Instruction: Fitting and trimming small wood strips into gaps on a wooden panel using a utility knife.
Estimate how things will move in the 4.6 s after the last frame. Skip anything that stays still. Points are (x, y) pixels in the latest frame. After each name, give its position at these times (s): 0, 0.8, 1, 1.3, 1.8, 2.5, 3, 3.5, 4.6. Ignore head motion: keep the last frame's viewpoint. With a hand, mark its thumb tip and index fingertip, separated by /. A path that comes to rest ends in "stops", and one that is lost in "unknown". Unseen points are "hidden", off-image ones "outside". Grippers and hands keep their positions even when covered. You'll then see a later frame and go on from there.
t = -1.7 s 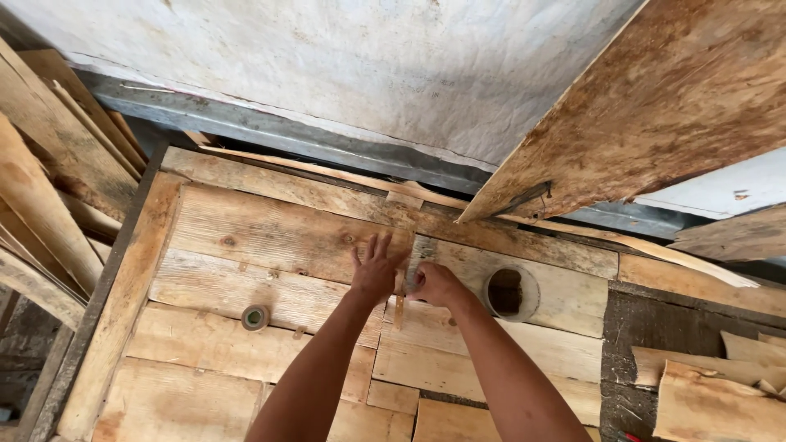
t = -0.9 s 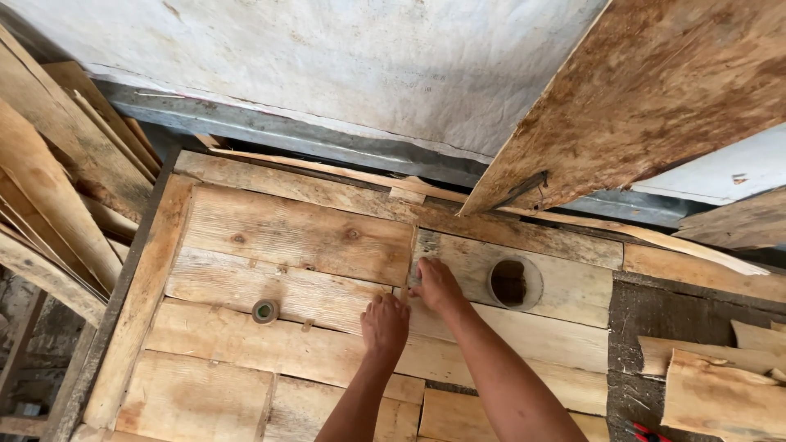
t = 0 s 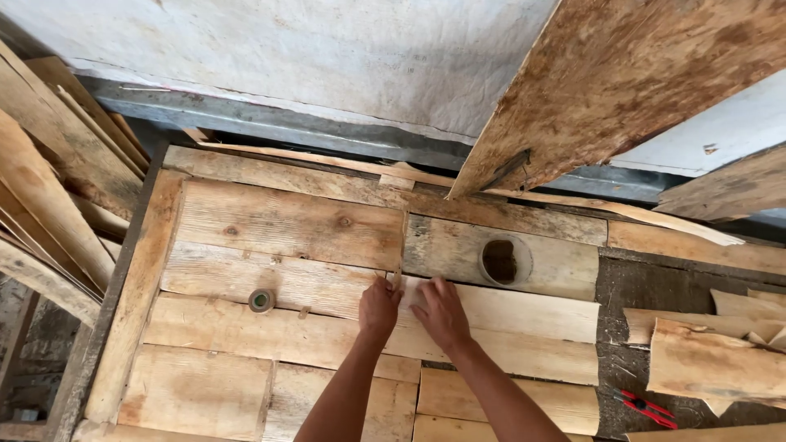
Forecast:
left hand: (401, 292)/(389, 290) (391, 293)/(385, 286) (391, 293)/(385, 287) (391, 294)/(383, 286) (391, 298)/(385, 287) (396, 311)/(389, 294) (394, 305)/(387, 288) (391, 284)/(387, 288) (391, 287)/(385, 290)
right hand: (411, 310)/(420, 293) (418, 315)/(423, 287) (419, 316)/(422, 289) (435, 316)/(425, 289) (435, 314)/(424, 288) (434, 315)/(423, 288) (449, 311)/(420, 287) (433, 312)/(420, 290) (386, 279)/(413, 275)

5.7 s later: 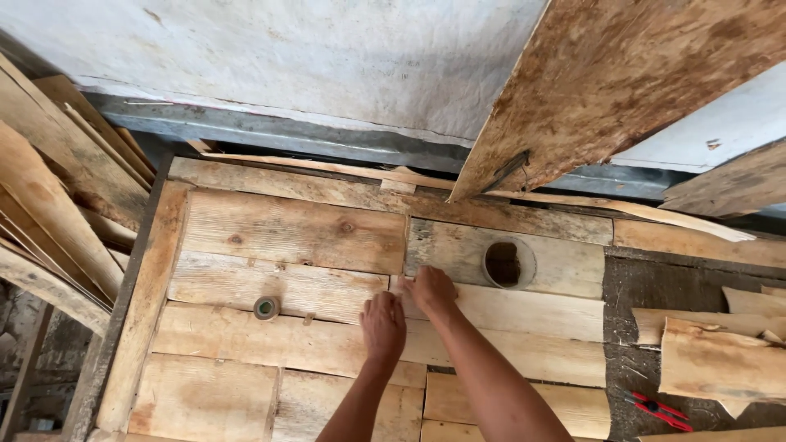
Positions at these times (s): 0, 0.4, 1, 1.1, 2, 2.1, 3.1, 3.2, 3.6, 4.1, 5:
short piece of brown tape: (400, 285) (411, 282) (411, 282) hidden hidden hidden hidden hidden hidden (410, 284) (370, 271)
left hand: (398, 300)/(394, 302) (387, 299)/(383, 293) (399, 294)/(400, 273) (403, 295)/(409, 273) (413, 270)/(413, 264) (412, 272)/(410, 261) (412, 274)/(408, 260) (412, 272)/(408, 260) (411, 271)/(408, 262) (409, 294)/(406, 284) (402, 309)/(411, 283)
right hand: (401, 284)/(421, 284) (437, 293)/(437, 291) (493, 279)/(508, 272) (493, 277)/(509, 268) (433, 303)/(428, 280) (431, 305)/(424, 275) (429, 304)/(419, 270) (427, 303)/(419, 269) (426, 298)/(424, 263) (432, 281)/(440, 251) (429, 297)/(427, 284)

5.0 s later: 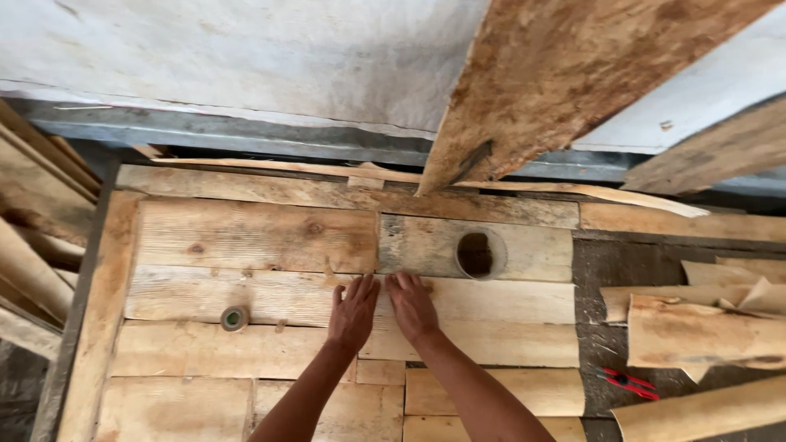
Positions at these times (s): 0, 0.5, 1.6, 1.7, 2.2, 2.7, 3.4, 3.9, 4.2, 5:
pale wood veneer strip with a knot: (469, 300) (476, 302) (473, 358) (468, 362) (478, 375) (496, 367) (498, 322) (504, 335) (496, 327) (485, 307)
left hand: (367, 307)/(374, 280) (369, 306)/(376, 283) (456, 414)/(417, 351) (455, 419)/(417, 355) (431, 378)/(441, 335) (449, 372)/(458, 326) (428, 326)/(440, 307) (442, 306)/(438, 300) (446, 321)/(440, 295) (434, 324)/(436, 289)
right hand: (392, 292)/(389, 279) (389, 299)/(392, 280) (509, 294)/(513, 290) (521, 304)/(528, 302) (531, 360)/(555, 357) (473, 381)/(475, 333) (478, 338)/(473, 295) (464, 362)/(468, 303) (464, 345)/(463, 302) (455, 328)/(457, 287)

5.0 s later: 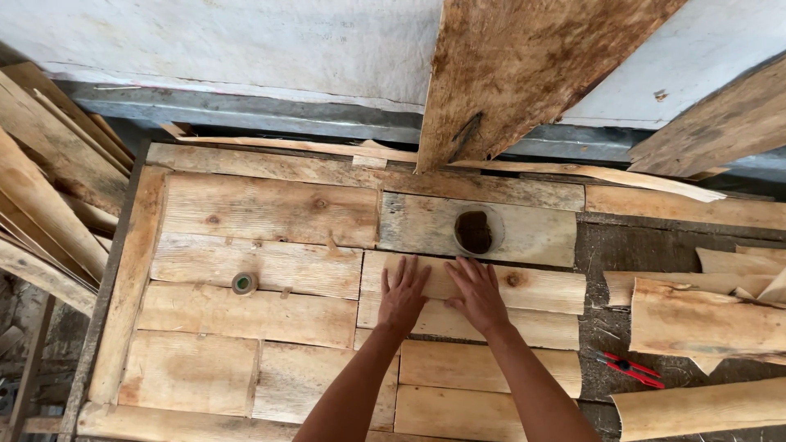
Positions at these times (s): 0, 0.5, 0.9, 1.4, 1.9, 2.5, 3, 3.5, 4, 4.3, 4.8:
left hand: (425, 299)/(428, 265) (423, 294)/(425, 264) (421, 292)/(425, 264) (401, 296)/(407, 269) (403, 293)/(402, 272) (389, 321)/(380, 300) (388, 323)/(377, 296) (391, 321)/(375, 291) (392, 323)/(374, 289) (389, 324)/(385, 281) (398, 320)/(389, 280)
right hand: (444, 303)/(448, 263) (444, 297)/(448, 267) (445, 297)/(450, 267) (450, 294)/(459, 270) (451, 294)/(462, 267) (447, 317)/(460, 300) (446, 327)/(460, 304) (445, 331)/(456, 300) (444, 332)/(457, 294) (444, 330)/(459, 293) (458, 328)/(467, 297)

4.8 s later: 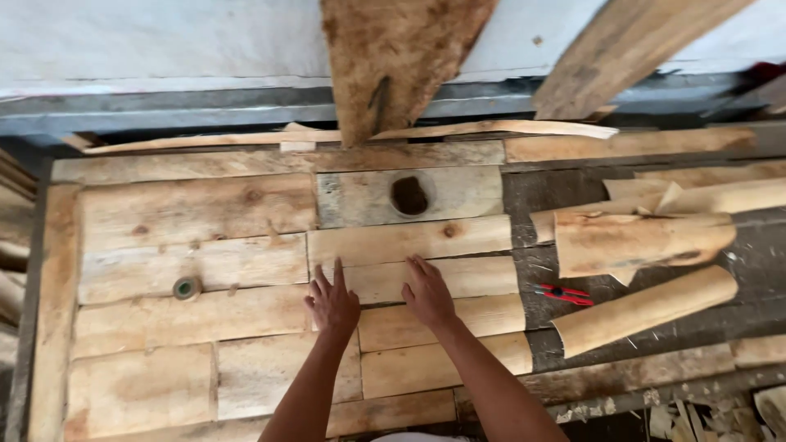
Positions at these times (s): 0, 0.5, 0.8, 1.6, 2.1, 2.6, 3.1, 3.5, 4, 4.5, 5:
red utility knife: (565, 293) (565, 293) (575, 296) (454, 268) (379, 260) (364, 267) (344, 275) (341, 269) (336, 265) stops
left hand: (350, 294)/(335, 258) (451, 311)/(444, 280) (451, 314)/(445, 285) (351, 281)/(348, 266) (334, 255)/(334, 235) (324, 245)/(333, 233) (321, 238)/(327, 232) (321, 246)/(325, 232) stops
right hand: (406, 289)/(410, 260) (547, 304)/(553, 281) (559, 313)/(565, 286) (450, 275)/(459, 259) (369, 265)/(374, 248) (356, 269)/(357, 252) (346, 275)/(332, 259) (348, 270)/(333, 252) (345, 266)/(325, 252) stops

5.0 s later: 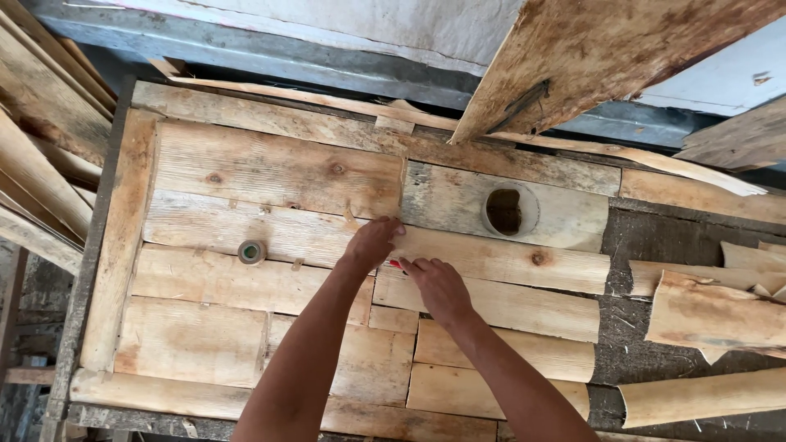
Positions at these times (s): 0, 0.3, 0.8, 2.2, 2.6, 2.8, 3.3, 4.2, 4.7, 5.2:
red utility knife: (399, 265) (400, 265) (402, 266) (408, 265) (411, 267) (412, 265) (414, 266) (428, 269) (441, 273) (455, 276)
right hand: (422, 280)/(404, 259) (424, 281)/(404, 259) (428, 282)/(407, 260) (430, 280)/(411, 259) (437, 283)/(417, 260) (438, 282)/(419, 260) (439, 283)/(419, 262) (447, 283)/(434, 266) (466, 290)/(446, 268) (480, 295)/(461, 272)

